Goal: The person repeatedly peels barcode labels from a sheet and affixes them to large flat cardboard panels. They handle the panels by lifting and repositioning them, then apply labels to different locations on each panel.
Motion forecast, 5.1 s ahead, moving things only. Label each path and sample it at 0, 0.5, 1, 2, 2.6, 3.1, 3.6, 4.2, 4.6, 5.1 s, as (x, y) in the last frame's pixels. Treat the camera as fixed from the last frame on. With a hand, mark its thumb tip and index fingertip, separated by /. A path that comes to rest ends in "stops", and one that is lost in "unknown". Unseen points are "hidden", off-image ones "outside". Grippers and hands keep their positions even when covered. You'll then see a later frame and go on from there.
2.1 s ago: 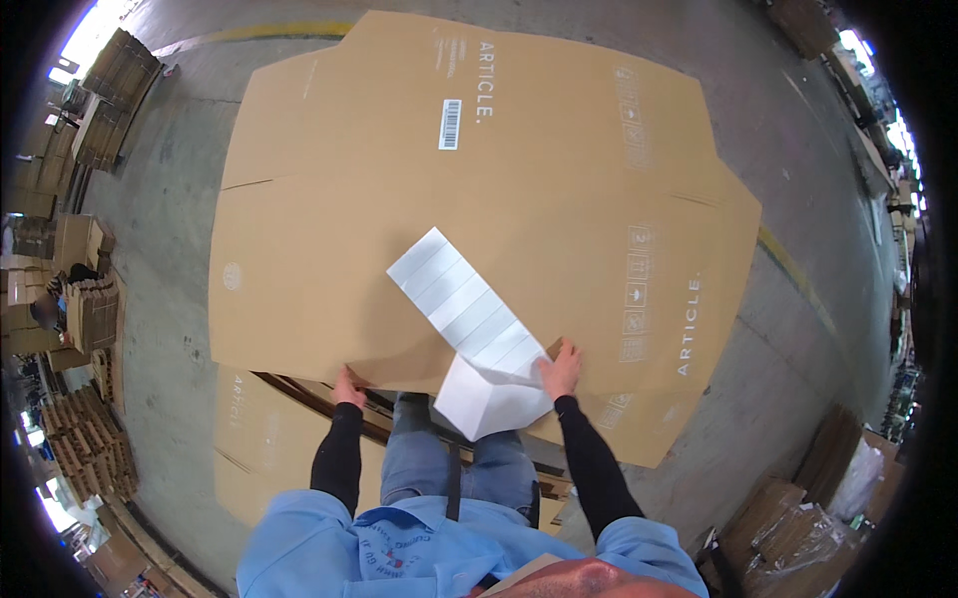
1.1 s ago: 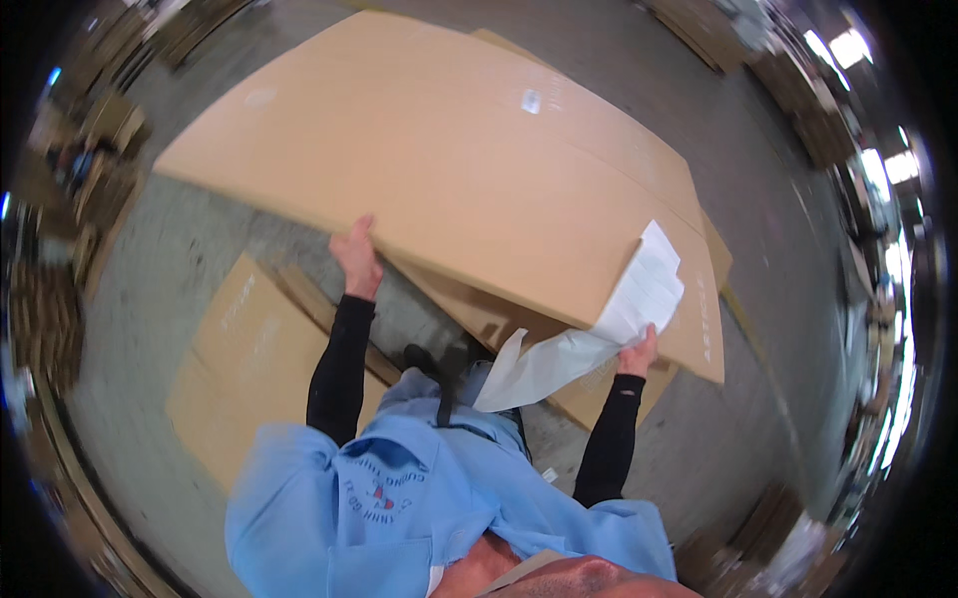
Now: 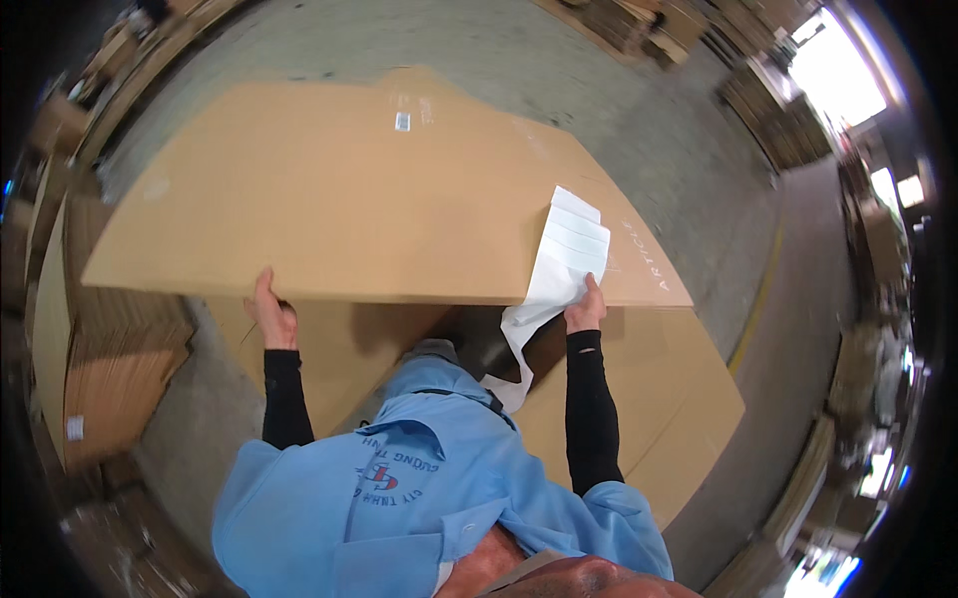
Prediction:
large flat cardboard panel with barcode: (389, 202) (393, 247) (397, 247) (616, 182) stops
long white barcode label sheet: (557, 277) (506, 242) (511, 241) (561, 330) (574, 310) (645, 213) (656, 238) (607, 350) (642, 358) (648, 345)
left hand: (265, 272)/(258, 265) (331, 395)/(335, 388) (371, 383)/(379, 380) (554, 280)/(562, 292) (644, 221)/(652, 219) (710, 188)/(710, 191) (735, 228)/(739, 235) (684, 324)/(694, 317) (687, 340)/(696, 327) (693, 339)/(699, 327)
right hand: (583, 274)/(581, 275) (523, 236)/(525, 237) (525, 241)/(525, 240) (611, 383)/(608, 382) (613, 350)/(620, 347) (620, 322)/(662, 336) (667, 336)/(674, 327) (673, 361)/(669, 355) (681, 339)/(681, 340) (682, 338)/(680, 341)

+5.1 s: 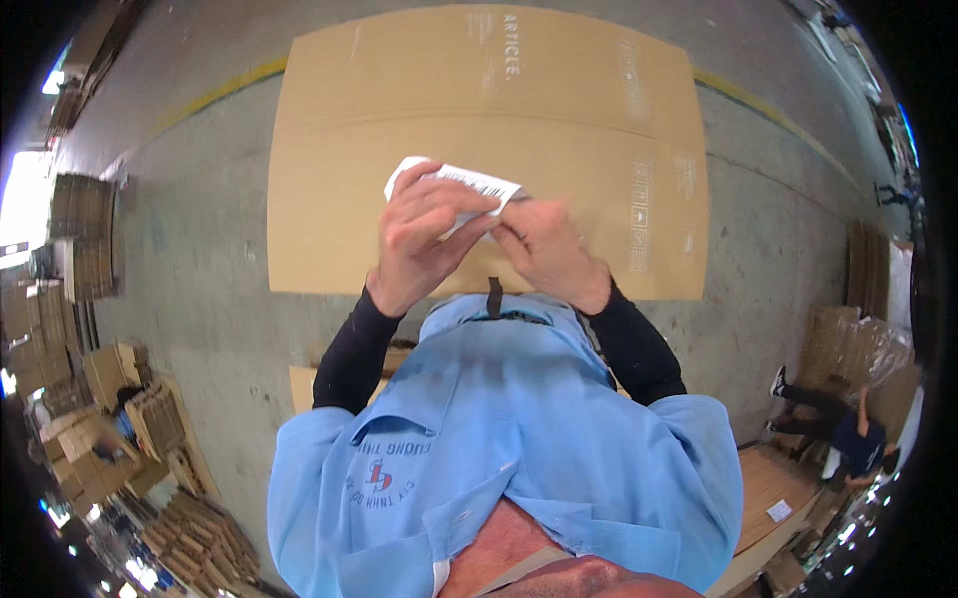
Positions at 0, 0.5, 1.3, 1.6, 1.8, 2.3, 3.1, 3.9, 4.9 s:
long white barcode label sheet: (461, 188) (502, 230) (504, 221) (515, 191) (540, 181) stops
single white barcode label: hidden (478, 202) (391, 93) (460, 130) (492, 135) (524, 132) (491, 116) (472, 94) (479, 76)
left hand: (486, 218)/(464, 228) (466, 184)/(458, 183) (359, 106)/(352, 124) (419, 132)/(422, 139) (463, 142)/(472, 148) (487, 112)/(464, 89) (465, 82)/(451, 83) (472, 68)/(467, 57) (480, 56)/(472, 54)
right hand: (490, 230)/(494, 226) (484, 236)/(478, 215) (550, 225)/(551, 217) (534, 199)/(550, 159) (502, 180)/(509, 140) (531, 136)/(524, 121) (497, 155)/(495, 159) (468, 114)/(459, 124) (474, 94)/(467, 100)

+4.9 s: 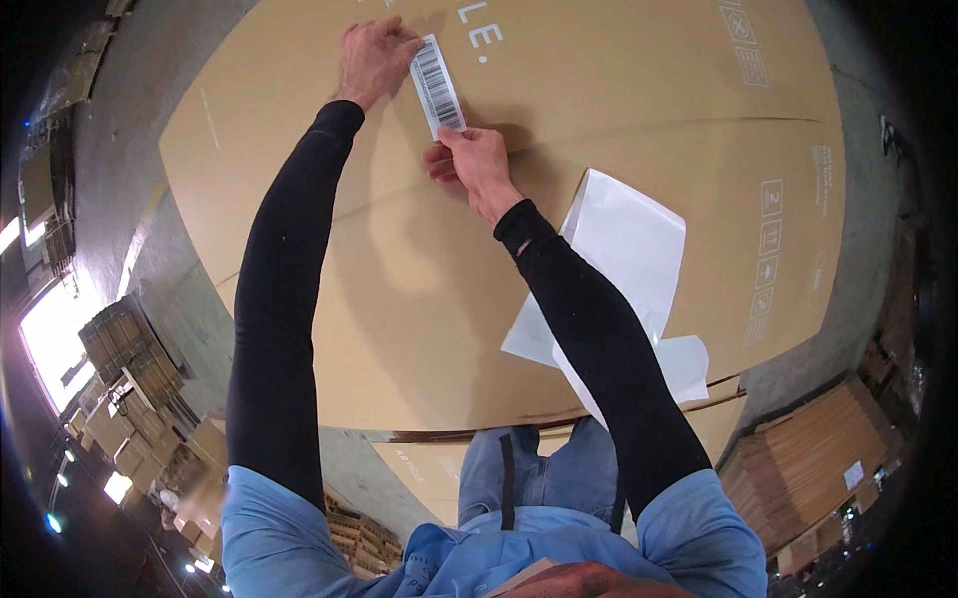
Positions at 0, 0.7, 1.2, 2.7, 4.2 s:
left hand: (417, 42)/(401, 45) (423, 40)/(408, 33) (422, 44)/(405, 24) (403, 54)/(404, 50) (423, 32)/(422, 14)

